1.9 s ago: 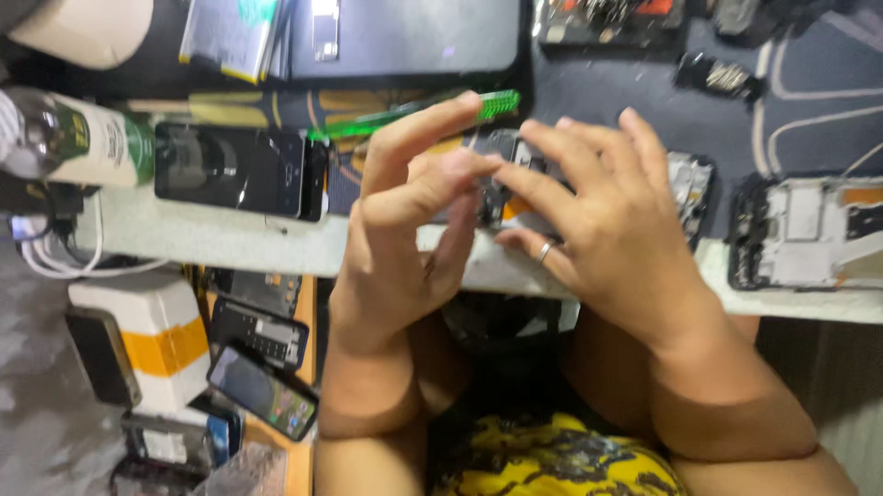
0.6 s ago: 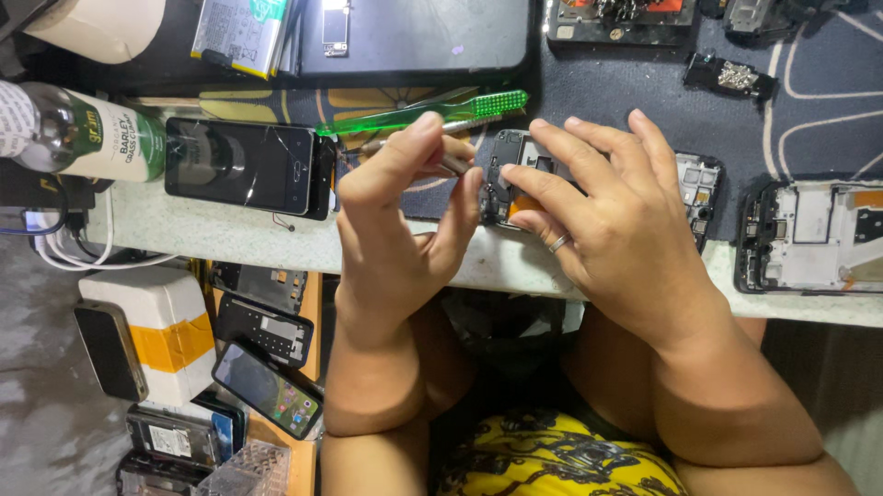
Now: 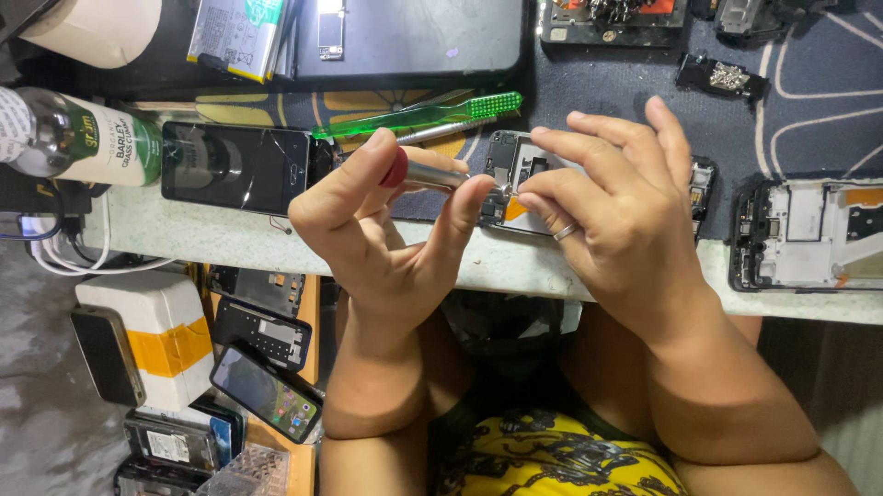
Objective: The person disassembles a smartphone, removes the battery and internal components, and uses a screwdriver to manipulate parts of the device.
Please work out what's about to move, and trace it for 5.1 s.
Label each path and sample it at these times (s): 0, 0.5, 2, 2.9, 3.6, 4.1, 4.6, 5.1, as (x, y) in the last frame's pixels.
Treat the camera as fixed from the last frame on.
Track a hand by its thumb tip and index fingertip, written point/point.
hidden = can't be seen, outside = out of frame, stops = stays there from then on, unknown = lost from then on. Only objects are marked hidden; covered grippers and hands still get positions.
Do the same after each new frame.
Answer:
silver screwdriver with red cap: (439, 178) (445, 177) (474, 176) (469, 180) (472, 178) (474, 176) (453, 174) (446, 175)
left hand: (484, 187)/(375, 144) (482, 178)/(400, 137) (487, 189)/(478, 160) (500, 185)/(461, 153) (503, 186)/(468, 158) (505, 183)/(457, 143) (485, 179)/(422, 138) (491, 185)/(393, 138)
right hand: (525, 203)/(533, 191) (505, 253)/(519, 170) (514, 235)/(516, 162) (511, 234)/(515, 160) (509, 233)/(514, 159) (508, 235)/(512, 159) (515, 219)/(513, 166) (526, 195)/(531, 179)

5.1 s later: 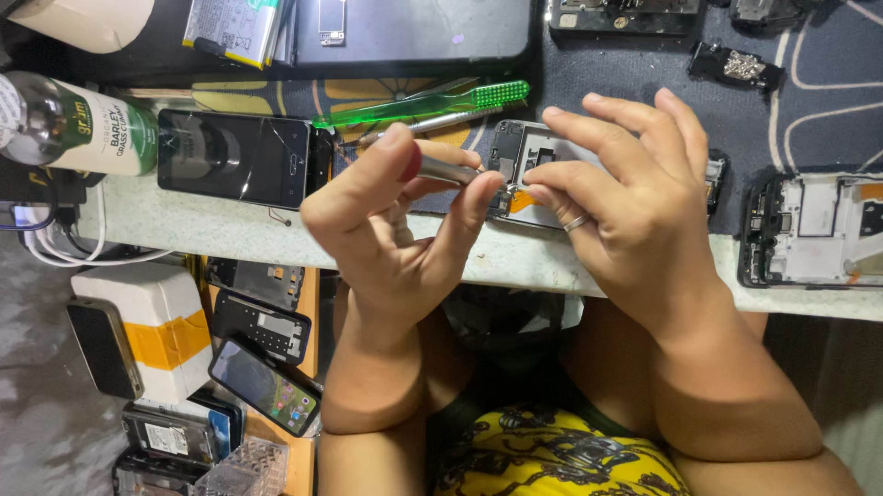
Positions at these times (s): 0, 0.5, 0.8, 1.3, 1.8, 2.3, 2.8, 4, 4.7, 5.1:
silver screwdriver with red cap: (447, 171) (440, 185) (458, 187) (465, 188) (476, 187) (473, 191) (465, 190) (477, 196) (476, 197) (471, 190)
left hand: (493, 181)/(392, 132) (475, 189)/(404, 141) (489, 187)/(434, 147) (488, 188)/(447, 153) (485, 199)/(474, 172) (486, 195)/(455, 162) (490, 195)/(454, 157) (492, 195)/(461, 174) (492, 199)/(456, 169) (486, 200)/(444, 159)
right hand: (528, 191)/(534, 175) (508, 237)/(510, 160) (513, 232)/(516, 158) (514, 230)/(514, 157) (512, 227)/(515, 155) (513, 230)/(516, 155) (512, 231)/(515, 153) (516, 233)/(519, 160) stops

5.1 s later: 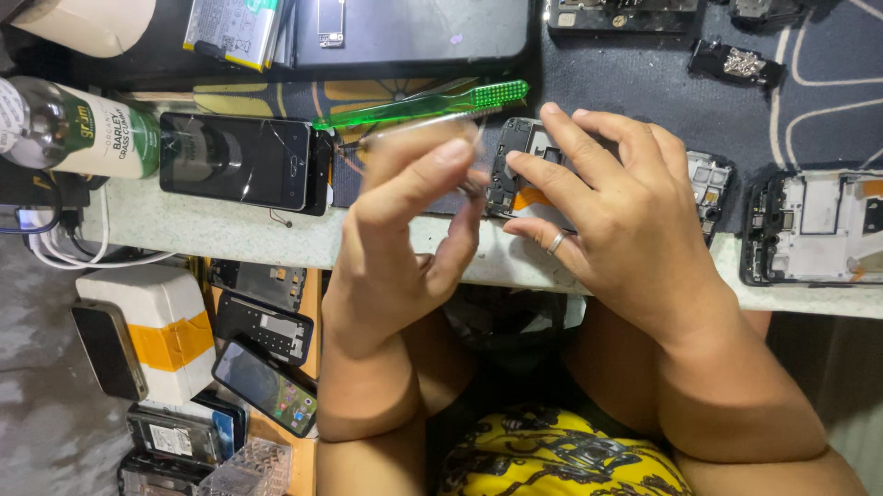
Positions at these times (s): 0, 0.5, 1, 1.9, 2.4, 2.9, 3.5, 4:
silver screwdriver with red cap: (468, 186) (461, 194) (460, 191) (470, 200) (416, 188) (380, 184) (406, 176) (398, 171)
opened smartphone with orange flex cable: (610, 185) (609, 186) (609, 186) (607, 183) (608, 189) (608, 189) (606, 189) (585, 222)
left hand: (483, 197)/(439, 155) (494, 207)/(410, 157) (492, 206)/(421, 156) (503, 212)/(457, 171) (448, 195)/(370, 144) (424, 172)/(344, 151) (392, 184)/(387, 182) (386, 176)/(384, 177)
right hand: (511, 229)/(517, 158) (520, 219)/(528, 192) (512, 242)/(518, 168) (527, 236)/(515, 158) (525, 242)/(521, 153) (663, 173)/(734, 127) (558, 239)/(569, 157) (526, 249)/(549, 145)

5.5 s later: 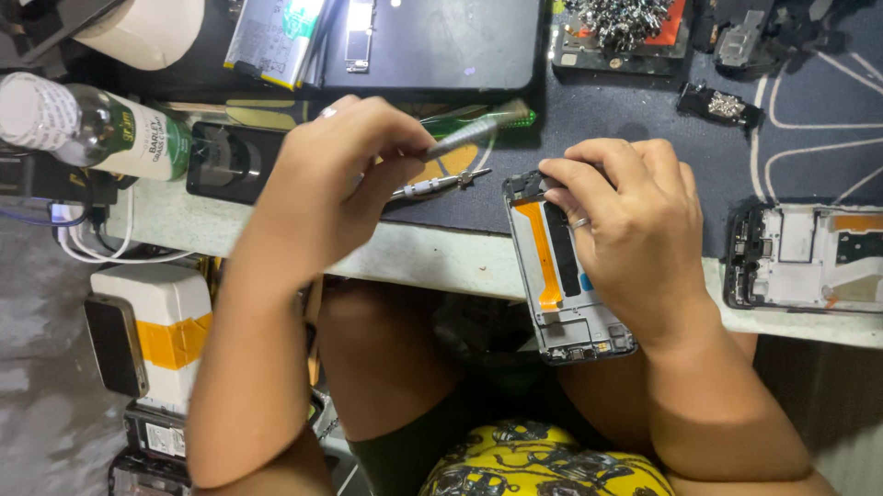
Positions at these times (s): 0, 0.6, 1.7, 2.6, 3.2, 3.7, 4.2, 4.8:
slim metal craft knife: (444, 143) (429, 298) (495, 298) (499, 299) stops
left hand: (415, 164)/(419, 140) (457, 264)/(462, 253) (509, 260)/(511, 242) (521, 253)/(512, 253) (523, 250)/(512, 256) (525, 249)/(510, 260) (518, 250)/(504, 266) (517, 268)/(514, 255)
right hand: (550, 195)/(548, 168) (529, 209)/(532, 170) stops

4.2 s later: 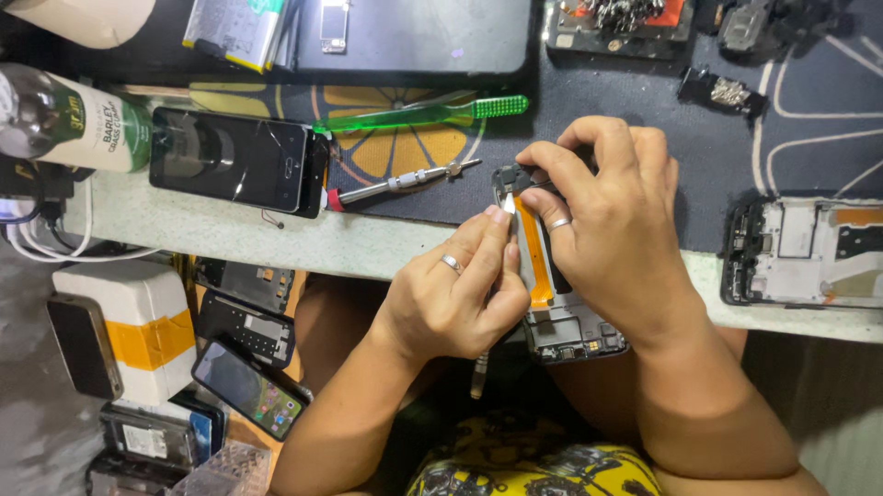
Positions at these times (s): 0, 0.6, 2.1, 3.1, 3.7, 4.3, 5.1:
opened smartphone with orange flex cable: (560, 260) (566, 256) (557, 260) (556, 260) (552, 261) (571, 258) (594, 252)
slim metal craft knife: (493, 296) (495, 296) (492, 294) (491, 292) (483, 290) (459, 308) (489, 242)
black plastic speaker cover: (537, 175) (539, 173) (535, 179) (534, 180) (538, 180) (556, 179) (556, 179)
left hand: (512, 243)/(496, 261) (510, 262)/(507, 248) (514, 261)/(506, 255) (513, 248)/(499, 257) (502, 260)/(501, 244) (506, 257)/(502, 243) (549, 214)/(545, 200)
right hand: (528, 193)/(526, 161) (528, 196)/(529, 160) (535, 192)/(519, 163) (532, 190)/(516, 161) (556, 191)/(520, 156) (608, 199)/(663, 93) (609, 199)/(659, 100)

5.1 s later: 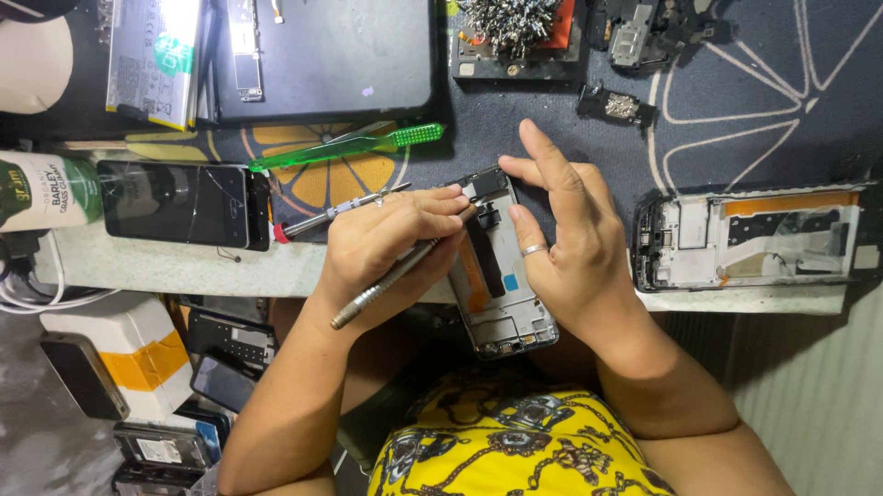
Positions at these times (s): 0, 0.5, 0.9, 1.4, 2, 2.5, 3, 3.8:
opened smartphone with orange flex cable: (501, 260) (503, 260) (503, 261) (503, 261) (491, 263) (494, 269) (491, 275) (496, 283)
slim metal craft knife: (407, 263) (407, 263) (410, 261) (428, 281) (459, 291) (434, 321) (421, 321) (397, 295)
black plastic speaker cover: (479, 186) (479, 186) (479, 186) (479, 186) (469, 188) (478, 190) (481, 178) (637, 156)
left hand: (460, 229)/(449, 221) (460, 240)/(451, 227) (462, 236)/(451, 223) (472, 233)/(458, 222) (483, 257)/(474, 247) (443, 290)/(441, 272) (440, 294)/(438, 273) (418, 227)/(414, 222)
right hand: (516, 207)/(531, 127) (512, 209)/(532, 126) (514, 210)/(535, 127) (514, 209)/(528, 130) (505, 209)/(490, 149) (507, 194)/(487, 166) (520, 183)/(520, 177) (633, 161)/(638, 160)

